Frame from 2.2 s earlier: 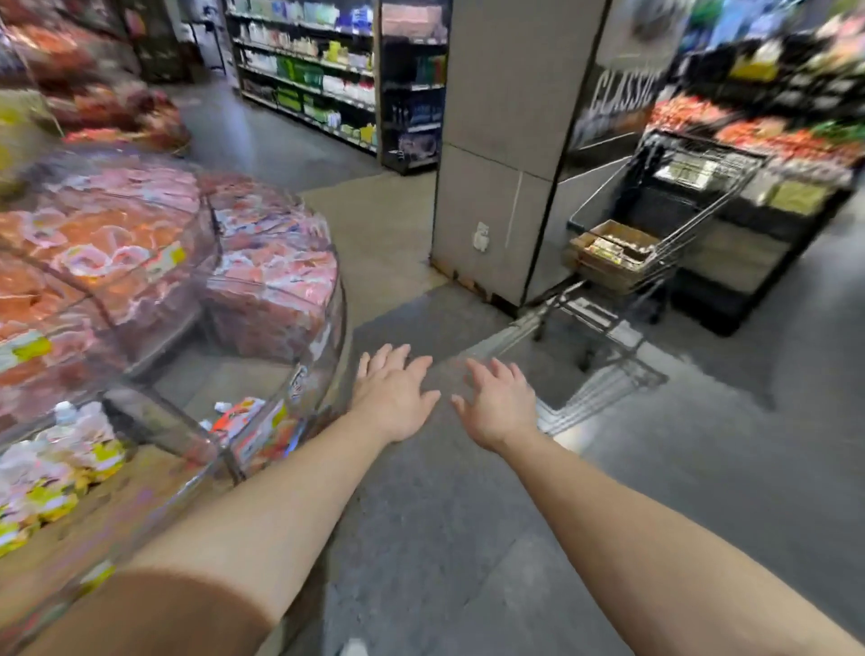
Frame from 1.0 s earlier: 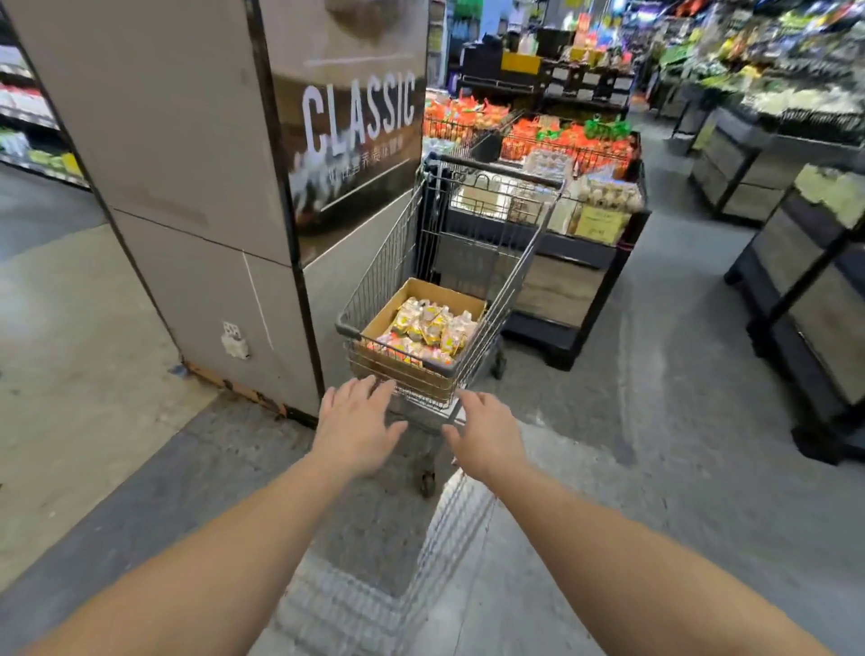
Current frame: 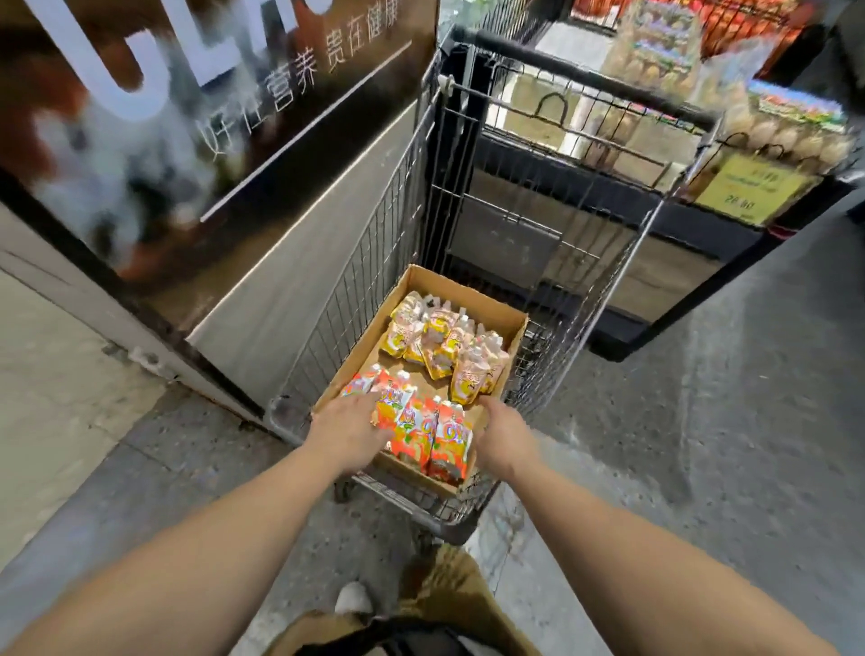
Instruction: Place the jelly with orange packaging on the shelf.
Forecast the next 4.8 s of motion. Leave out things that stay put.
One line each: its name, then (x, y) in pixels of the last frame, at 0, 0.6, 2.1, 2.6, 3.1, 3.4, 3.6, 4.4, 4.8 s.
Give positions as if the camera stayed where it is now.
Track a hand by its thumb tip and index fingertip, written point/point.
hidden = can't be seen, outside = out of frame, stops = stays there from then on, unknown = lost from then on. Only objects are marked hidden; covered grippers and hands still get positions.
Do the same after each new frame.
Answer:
orange jelly pouch: (418, 433) (422, 420) (276, 497) hidden hidden hidden hidden hidden hidden
orange jelly pouch: (450, 442) (448, 429) (325, 458) hidden hidden hidden hidden hidden hidden
left hand: (399, 428)/(378, 389) (420, 427)/(406, 403) (287, 478)/(284, 483) unknown
right hand: (478, 428)/(479, 398) (443, 431)/(458, 422) (325, 466)/(310, 461) unknown

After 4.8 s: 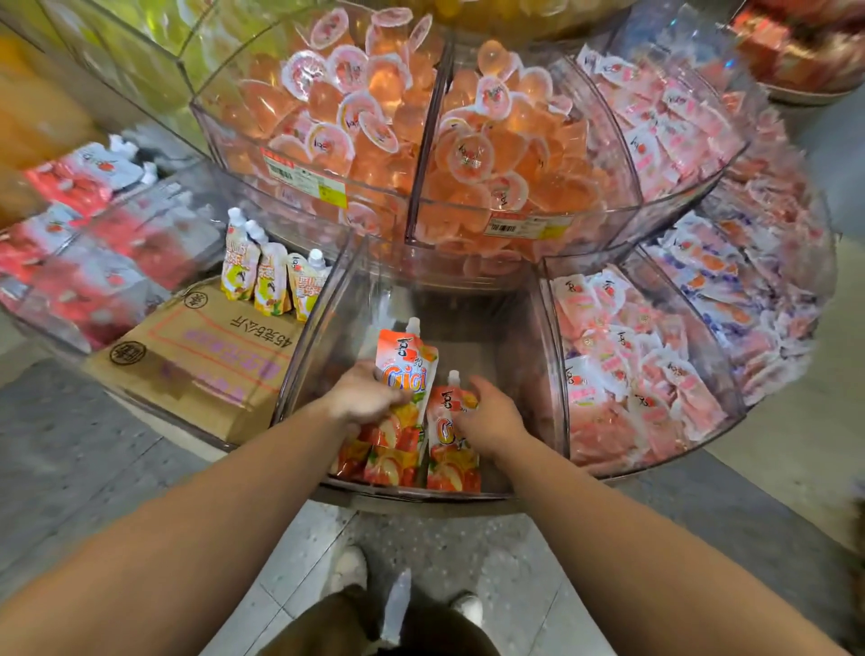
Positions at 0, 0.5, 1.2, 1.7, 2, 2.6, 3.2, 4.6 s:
orange jelly pouch: (403, 383) (421, 398) (441, 443) (450, 450) hidden hidden hidden hidden
orange jelly pouch: (453, 436) (476, 447) (476, 447) (476, 447) (476, 447) hidden hidden hidden
left hand: (415, 399)/(404, 389) (420, 392)/(414, 398) (441, 406)/(432, 371) (422, 388)/(412, 360) (691, 501)/(658, 456) outside outside outside
right hand: (450, 413)/(460, 386) (468, 394)/(474, 355) (469, 394)/(478, 342) (467, 408)/(468, 360) (764, 568)/(779, 507) outside outside outside

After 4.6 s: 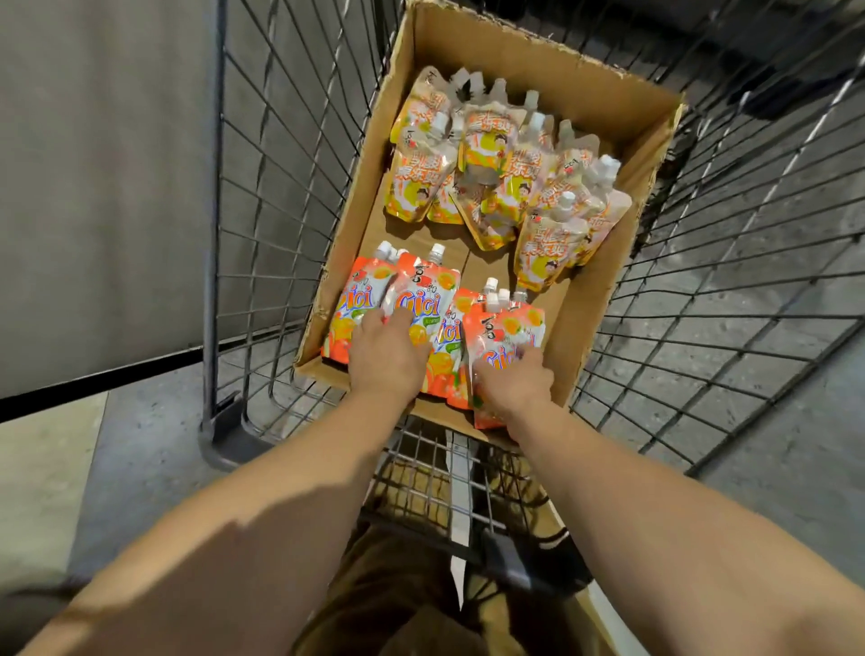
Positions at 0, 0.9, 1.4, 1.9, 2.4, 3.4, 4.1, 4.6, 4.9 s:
orange jelly pouch: (422, 308) (426, 383) outside outside outside outside outside outside outside
orange jelly pouch: (503, 352) (542, 440) outside outside outside outside outside stops
left hand: (424, 343)/(407, 317) (455, 440)/(434, 383) outside outside outside outside outside outside outside
right hand: (477, 358)/(518, 350) (486, 413)/(494, 380) outside outside outside outside outside outside outside

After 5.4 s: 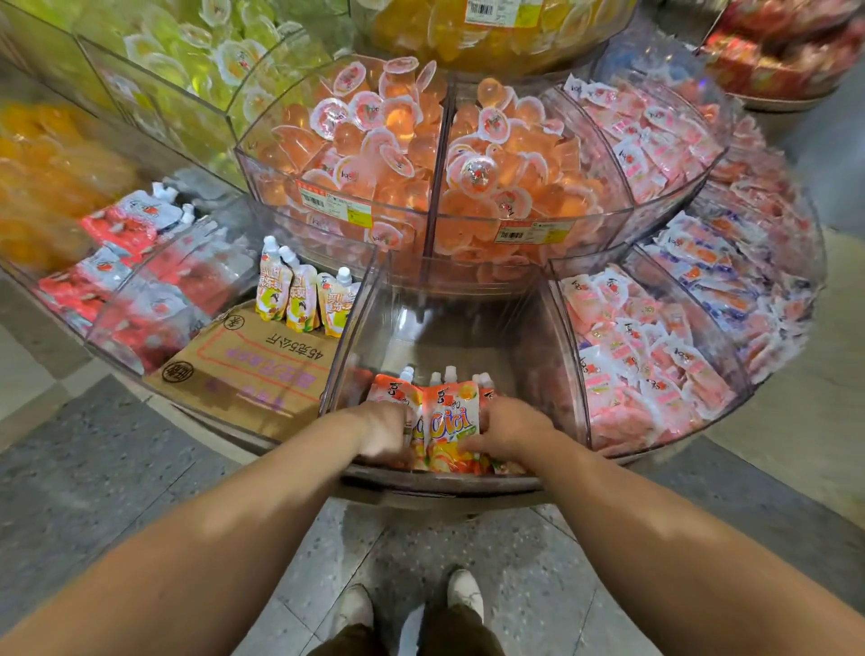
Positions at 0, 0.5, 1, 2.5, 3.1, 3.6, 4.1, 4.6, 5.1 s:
left hand: (414, 450)/(413, 415) (464, 426)/(455, 386) outside outside outside outside outside outside outside
right hand: (460, 441)/(468, 423) (495, 442)/(510, 406) outside outside outside outside outside outside outside

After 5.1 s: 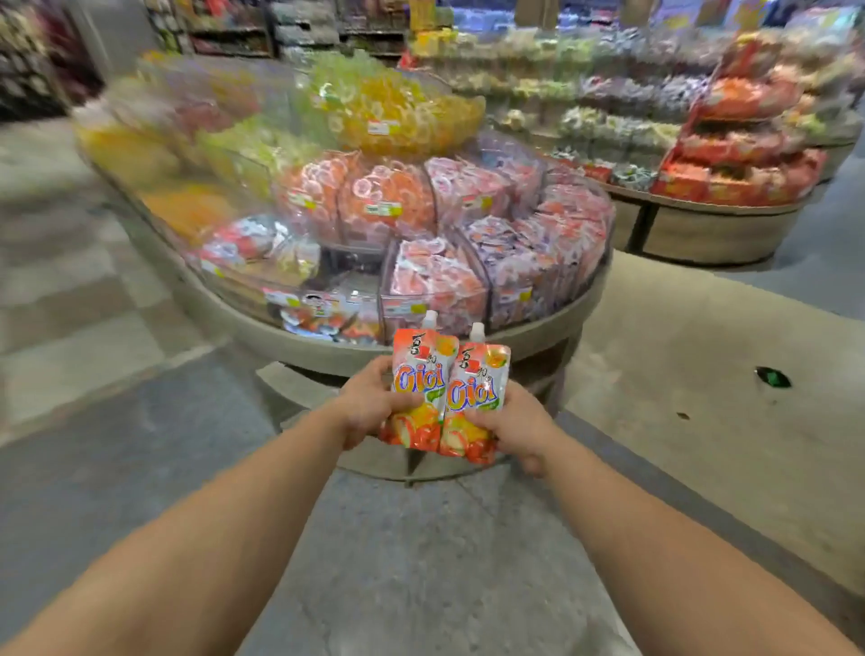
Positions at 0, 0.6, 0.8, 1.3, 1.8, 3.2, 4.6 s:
orange jelly pouch: (420, 388) (269, 291) (266, 251) (301, 251) (320, 267) (327, 297) hidden
orange jelly pouch: (473, 400) (347, 282) (356, 247) (350, 280) (357, 304) (348, 292) hidden
left hand: (424, 402)/(413, 369) (273, 303)/(269, 294) (273, 263)/(270, 254) (303, 257)/(301, 252) (319, 277)/(321, 269) (326, 300)/(326, 304) (387, 277)/(402, 266)
right hand: (462, 415)/(466, 390) (340, 282)/(343, 274) (351, 246)/(354, 241) (348, 281)/(353, 279) (360, 313)/(354, 315) (341, 294)/(356, 280) (386, 294)/(403, 280)

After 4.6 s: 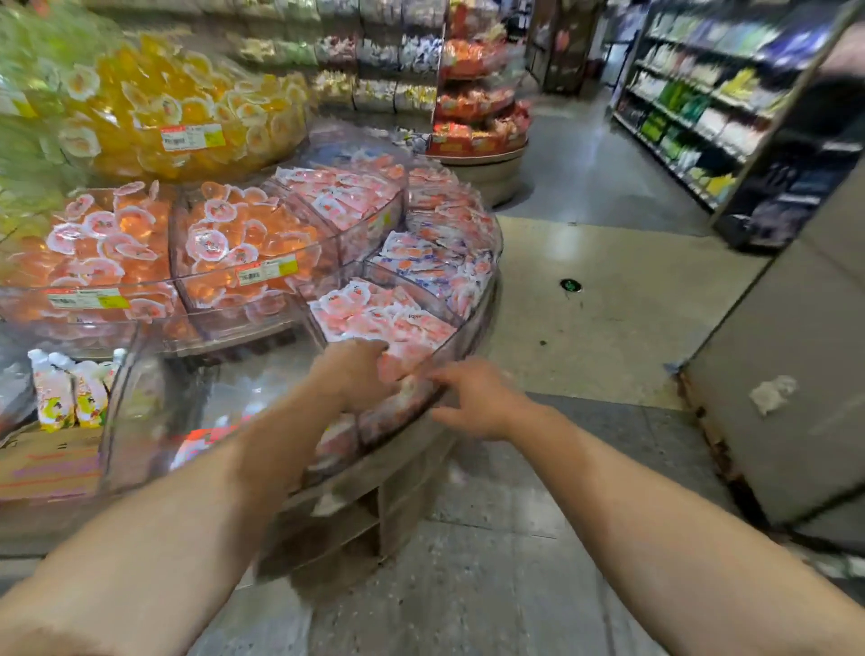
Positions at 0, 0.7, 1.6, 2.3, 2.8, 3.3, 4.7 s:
orange jelly pouch: hidden hidden outside outside outside outside (735, 449)
orange jelly pouch: hidden hidden outside outside outside outside (721, 430)
left hand: (408, 387)/(387, 352) outside outside outside outside outside (712, 441)/(712, 439)
right hand: (425, 414)/(420, 377) outside outside outside outside outside (731, 417)/(717, 418)

